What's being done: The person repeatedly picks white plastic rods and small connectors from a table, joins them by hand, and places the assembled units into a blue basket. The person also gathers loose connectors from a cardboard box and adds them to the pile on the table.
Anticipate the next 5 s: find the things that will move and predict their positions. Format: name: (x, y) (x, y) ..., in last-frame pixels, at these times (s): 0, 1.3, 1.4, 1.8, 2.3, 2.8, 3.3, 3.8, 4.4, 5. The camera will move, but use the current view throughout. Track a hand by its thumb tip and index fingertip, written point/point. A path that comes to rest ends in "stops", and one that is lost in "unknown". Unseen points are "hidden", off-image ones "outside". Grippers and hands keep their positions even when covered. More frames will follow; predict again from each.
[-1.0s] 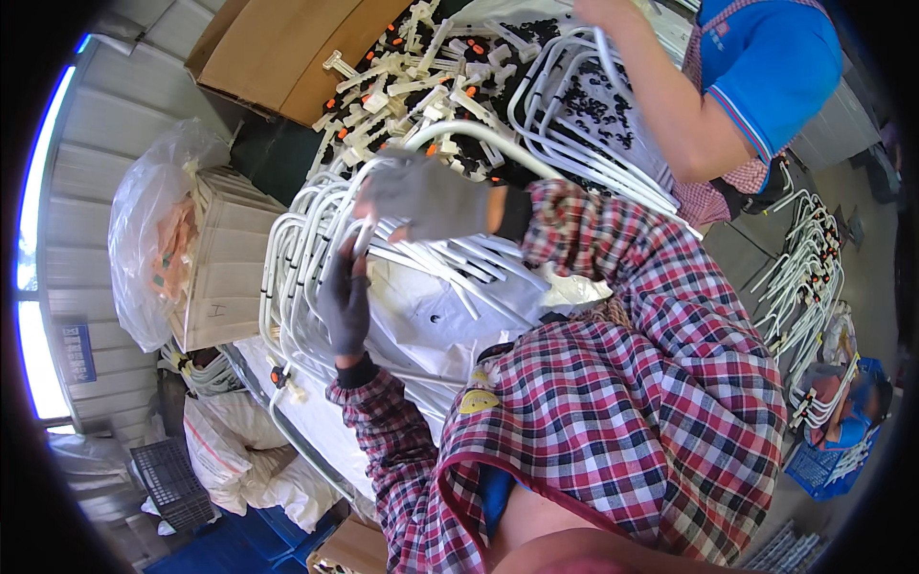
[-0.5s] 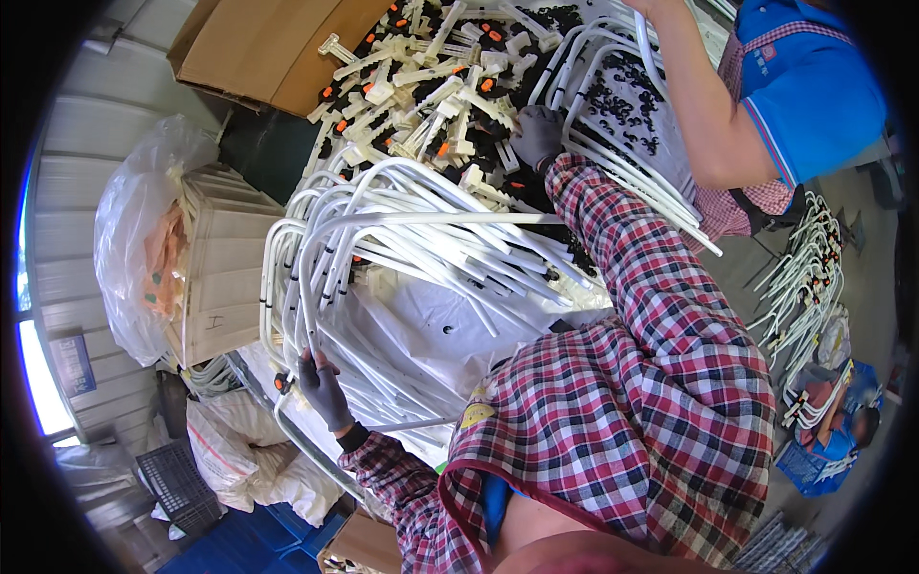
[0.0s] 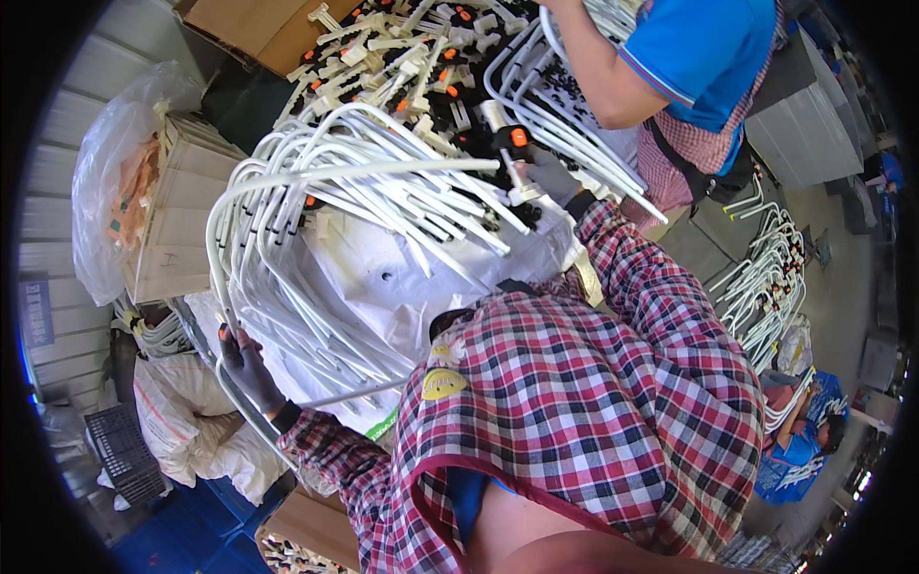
white U-shaped rod: (230, 324) (282, 212) (289, 216) (255, 278) (244, 301) (228, 272) (223, 282) (235, 281) (239, 297) (340, 211)
black and cream connector with orange button: (511, 142) (307, 165) (301, 211) (258, 301) (254, 327) (226, 298) (218, 305) (232, 305) (240, 323) (316, 225)
small black end cap: hidden hidden hidden hidden hidden hidden (508, 177) (563, 178) (571, 217) hidden
left hand: (240, 330)/(241, 323) (314, 236)/(283, 204) (324, 223)/(305, 194) (274, 292)/(263, 275) (265, 316)/(246, 302) (240, 289)/(226, 280) (234, 299)/(220, 279) (243, 297)/(236, 280) (251, 318)/(246, 299) (338, 258)/(335, 202)
right hand: (517, 165)/(511, 152) (331, 171)/(289, 128) (321, 197)/(257, 164) (491, 122)/(488, 110) (481, 117)/(484, 100) (514, 147)/(506, 135) (508, 187)/(500, 184) (551, 191)/(544, 174) (565, 229)/(553, 219) (374, 188)/(378, 177)

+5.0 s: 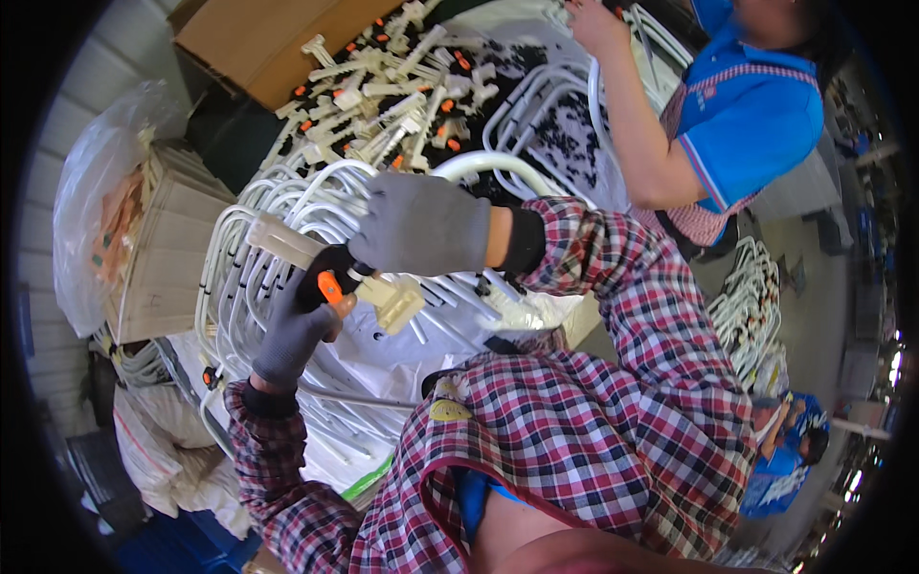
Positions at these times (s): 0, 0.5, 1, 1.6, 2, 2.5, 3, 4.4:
white U-shaped rod: (352, 268) (420, 243) (409, 260) (427, 226) (412, 201) (393, 195) (370, 237) (135, 468)
black and cream connector with orange button: (329, 280) (398, 264) (378, 282) (396, 247) (385, 222) (372, 197) (373, 200) (151, 448)
small black plastic clip: hidden hidden hidden hidden (495, 205) (430, 188) (399, 216) hidden
left hand: (350, 313)/(344, 259) (407, 310)/(404, 229) (398, 314)/(392, 231) (398, 295)/(397, 223) (395, 269)/(390, 197) (373, 243)/(391, 203) (367, 242)/(383, 198) (255, 437)/(239, 439)
right hand: (384, 248)/(388, 239) (481, 249)/(492, 216) (499, 243)/(500, 227) (502, 215)/(497, 210) (493, 208)/(491, 207) (442, 200)/(433, 177) (412, 221)/(399, 196) (426, 336)/(414, 332)

